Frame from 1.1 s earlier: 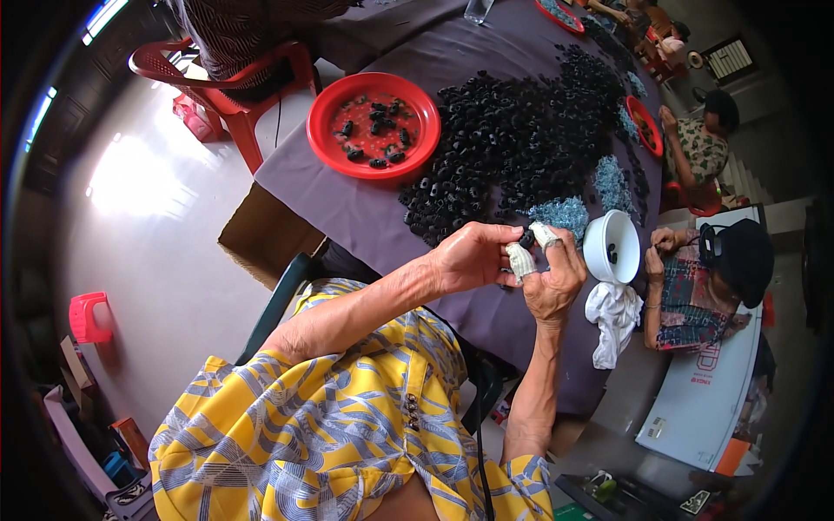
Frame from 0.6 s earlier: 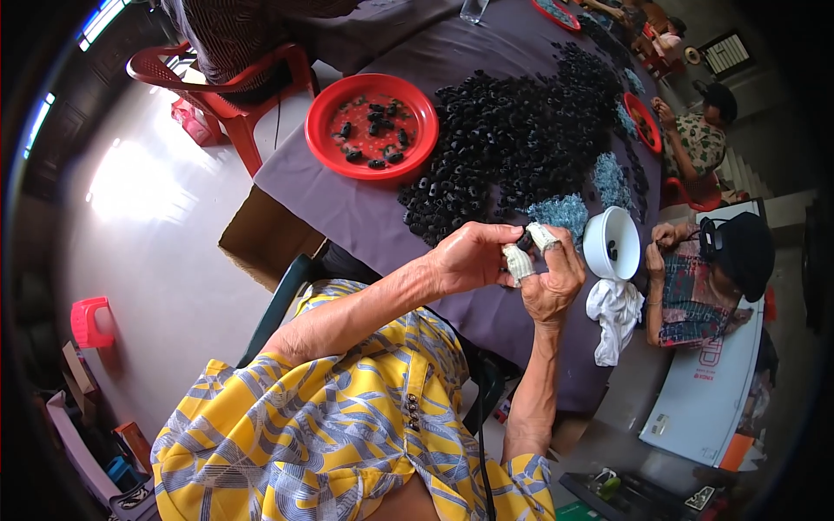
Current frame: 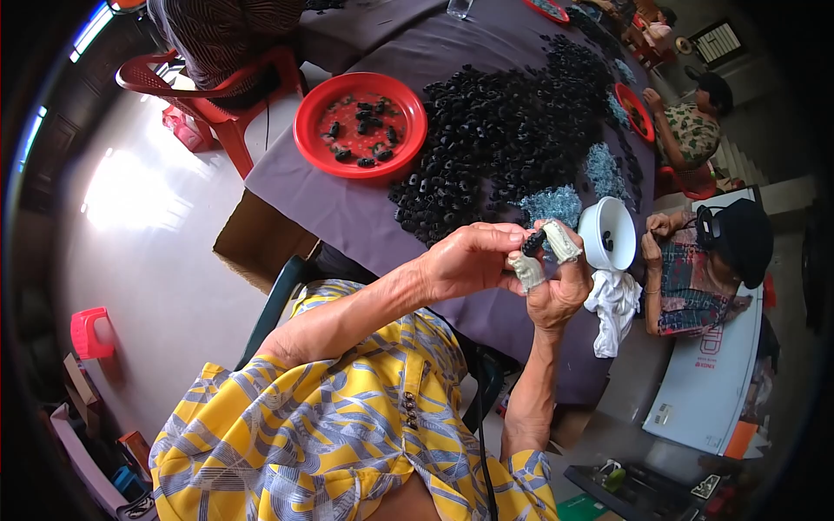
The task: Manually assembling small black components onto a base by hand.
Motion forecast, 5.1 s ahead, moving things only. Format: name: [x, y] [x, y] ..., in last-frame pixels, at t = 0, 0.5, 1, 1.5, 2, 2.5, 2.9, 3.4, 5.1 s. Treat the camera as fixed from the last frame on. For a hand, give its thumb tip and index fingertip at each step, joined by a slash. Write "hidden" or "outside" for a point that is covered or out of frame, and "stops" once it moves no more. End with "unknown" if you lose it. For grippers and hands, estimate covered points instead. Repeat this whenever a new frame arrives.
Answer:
small black plastic component: [533, 242] [549, 248] [541, 245] [525, 235] [526, 244] [437, 165] [386, 126] hidden [389, 133]
left hand: [518, 234]/[528, 245] [536, 249]/[537, 258] [532, 239]/[533, 257] [519, 241]/[527, 235] [514, 232]/[523, 235] [462, 181]/[463, 183] [377, 131]/[377, 127] [397, 149]/[400, 141] [425, 299]/[442, 284]
right hand: [515, 253]/[543, 227] [540, 266]/[535, 225] [536, 263]/[534, 223] [523, 244]/[543, 222] [529, 258]/[542, 234] [499, 247]/[516, 222] [522, 251]/[526, 242] [538, 260]/[537, 248] [535, 268]/[533, 258]

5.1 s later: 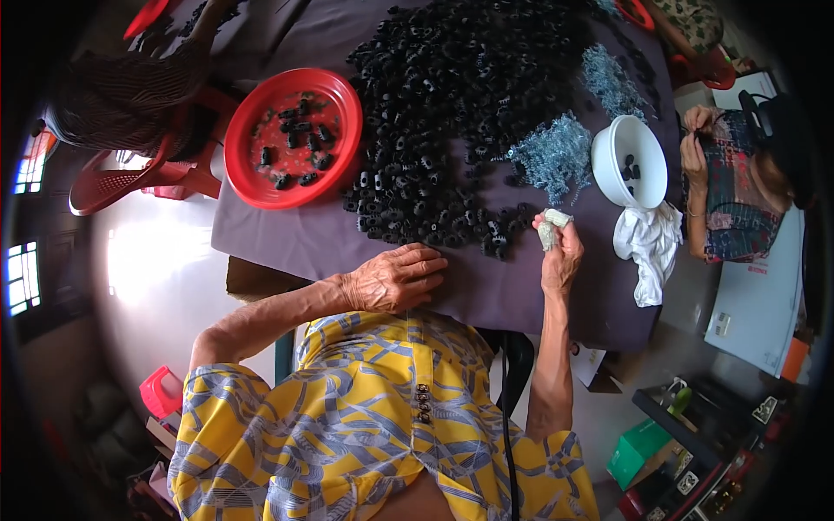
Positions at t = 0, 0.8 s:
left hand: [424, 297]/[438, 278] [435, 271]/[444, 237]

